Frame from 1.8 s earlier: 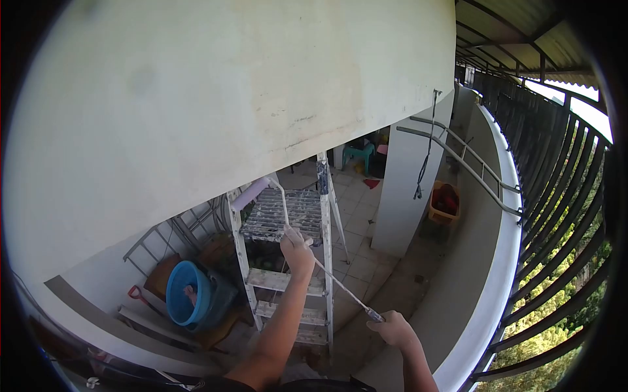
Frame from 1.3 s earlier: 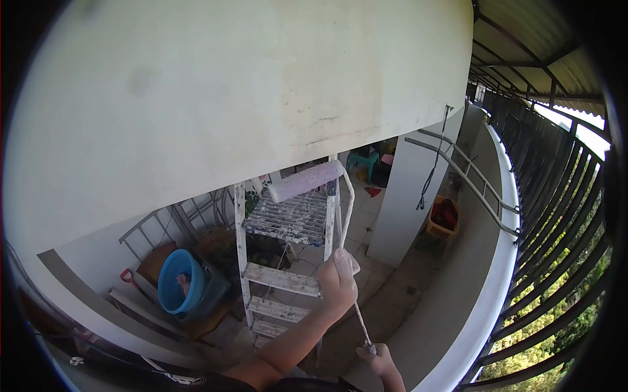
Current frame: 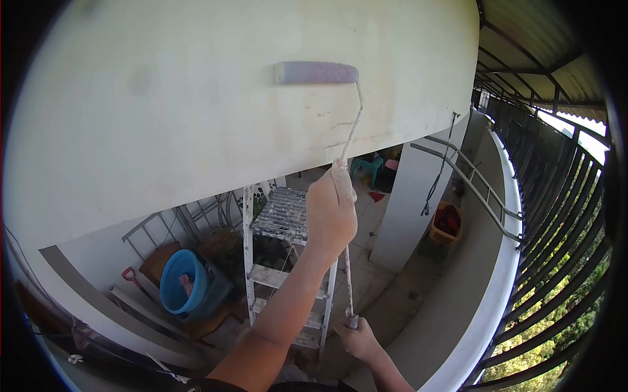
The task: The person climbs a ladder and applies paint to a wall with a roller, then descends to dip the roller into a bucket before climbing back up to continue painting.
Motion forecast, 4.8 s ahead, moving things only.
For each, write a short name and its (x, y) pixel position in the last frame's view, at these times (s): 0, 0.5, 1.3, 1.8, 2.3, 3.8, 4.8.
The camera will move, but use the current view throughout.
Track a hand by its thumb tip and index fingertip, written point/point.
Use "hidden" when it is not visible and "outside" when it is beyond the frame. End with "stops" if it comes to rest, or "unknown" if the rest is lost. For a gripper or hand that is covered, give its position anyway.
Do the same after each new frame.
long-handled paint roller: (342, 162) (355, 155) (350, 233) (371, 121) (359, 104) (312, 307) (393, 331)
left hand: (337, 164)/(350, 192) (355, 154)/(362, 185) (349, 236)/(357, 249) (367, 96)/(366, 126) (353, 29)/(349, 58) (302, 285)/(299, 290) (332, 276)/(320, 268)
right hand: (337, 324)/(345, 337) (361, 312)/(371, 325) (354, 355)/(361, 364) (369, 328)/(376, 329) (351, 311)/(360, 284) (354, 371)/(349, 367) (424, 362)/(421, 361)

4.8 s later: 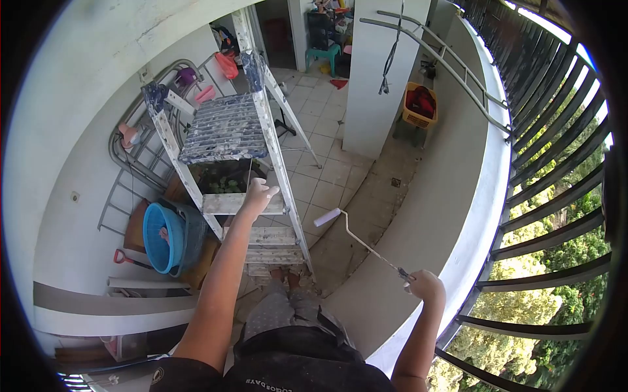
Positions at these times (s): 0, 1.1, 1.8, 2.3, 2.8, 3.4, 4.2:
long-handled paint roller: (367, 247) (369, 231) (353, 261) (346, 249) (329, 250) (312, 272) (252, 270)
left hand: (277, 189)/(264, 182) (291, 184)/(292, 180) (296, 191)/(292, 185) (295, 193)/(291, 187) (226, 193)/(222, 195) (214, 195)/(214, 194) (277, 282)/(277, 272)
right hand: (410, 286)/(407, 284) (377, 258)/(382, 255) (354, 292)/(358, 291) (342, 280)/(345, 277) (322, 274)/(324, 275) (316, 281)/(318, 284) (274, 271)/(276, 268)

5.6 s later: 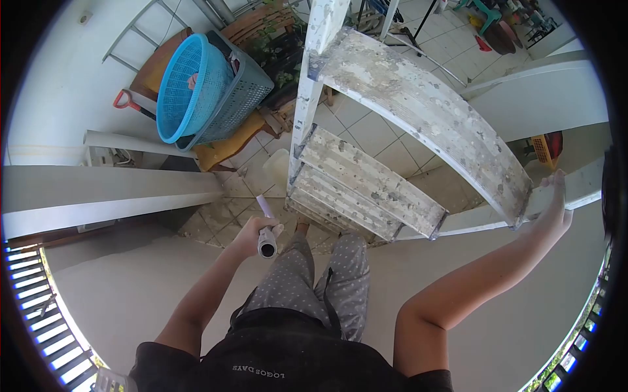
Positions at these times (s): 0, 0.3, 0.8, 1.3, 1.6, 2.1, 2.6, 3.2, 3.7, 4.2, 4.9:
long-handled paint roller: (267, 227) (260, 205) (257, 194) (261, 191) (256, 185) (261, 190) (233, 202) (244, 198) (275, 181) (266, 190) (255, 189)
left hand: (282, 231)/(273, 233) (268, 206)/(264, 205) (261, 202)/(262, 202) (266, 197)/(263, 199) (262, 194)/(261, 197) (261, 205)/(260, 208) (223, 220)/(223, 221) (234, 218)/(234, 217) (222, 205)/(224, 207) (222, 212)/(225, 213) (220, 213)/(222, 213)
right hand: (559, 170)/(559, 173) (569, 184)/(564, 183) (558, 182)/(559, 187) (554, 155)/(555, 161) (550, 146)/(554, 151) (540, 181)/(548, 179) (377, 269)/(378, 264) (229, 209)/(227, 210) (268, 197)/(275, 190) (255, 203)/(262, 200) (245, 203)/(252, 203)

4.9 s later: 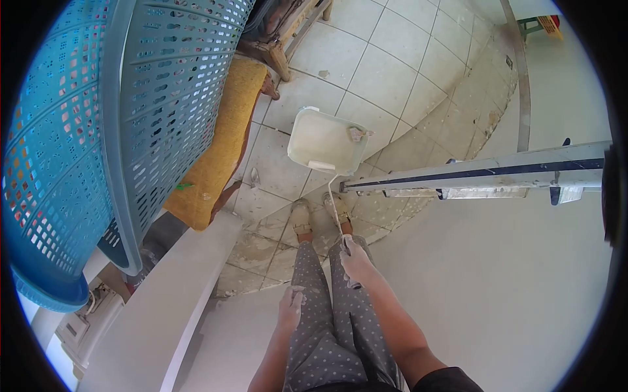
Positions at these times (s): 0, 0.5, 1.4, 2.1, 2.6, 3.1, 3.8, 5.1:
long-handled paint roller: (336, 211) (332, 209) (331, 203) (344, 215) (342, 210) (351, 214) (346, 217) (345, 214)
left hand: (299, 294)/(302, 290) (300, 296)/(303, 293) (305, 290)/(308, 285) (310, 294)/(312, 289) (313, 294)/(315, 290) (319, 290)/(321, 286) (302, 279)/(305, 276) (285, 271)/(288, 269)
right hand: (343, 253)/(347, 239) (338, 243)/(341, 229) (338, 239)/(340, 224) (353, 255)/(355, 240) (350, 250)/(352, 234) (357, 256)/(359, 242) (357, 259)/(358, 241) (359, 246)/(355, 238)

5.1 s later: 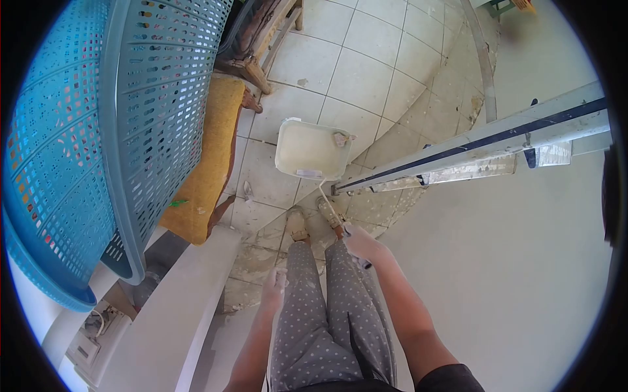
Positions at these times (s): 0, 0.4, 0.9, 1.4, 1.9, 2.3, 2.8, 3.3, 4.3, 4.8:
long-handled paint roller: (333, 212) (333, 217) (374, 276) (413, 321) (440, 309) (463, 295) (462, 279) (472, 260) (513, 219) (519, 215)
left hand: (283, 275)/(286, 272) (285, 278)/(287, 277) outside/(457, 384) unknown
right hand: (350, 241)/(346, 234) (346, 254)/(344, 243) (377, 312)/(376, 298) (407, 345)/(405, 338) (432, 337)/(432, 334) (452, 316)/(452, 316) (453, 302)/(453, 301) (466, 280)/(466, 279) (512, 238)/(509, 235) (516, 236)/(513, 231)

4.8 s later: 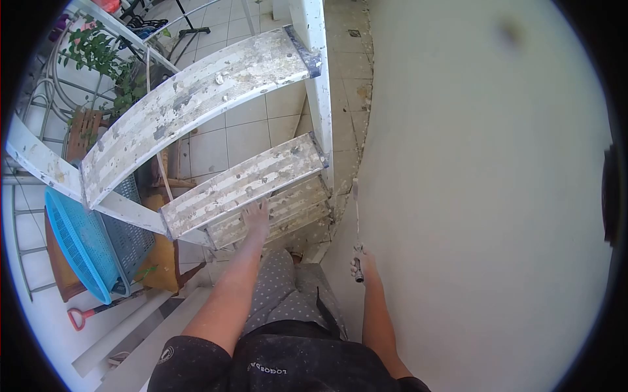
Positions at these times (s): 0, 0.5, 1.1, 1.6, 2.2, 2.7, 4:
long-handled paint roller: (357, 227) (354, 232) (353, 231) (343, 238) (348, 226) (351, 233) (532, 110)
left hand: (263, 220)/(263, 197) (263, 223)/(263, 198) (262, 220)/(263, 197) (265, 225)/(262, 198) (133, 197)/(133, 178) (174, 73)/(147, 120) unknown
right hand: (354, 252)/(356, 246) (352, 258)/(355, 248) (353, 258)/(354, 251) (346, 265)/(347, 259) (348, 260)/(353, 246) (354, 268)/(353, 262) (468, 315)/(517, 251)

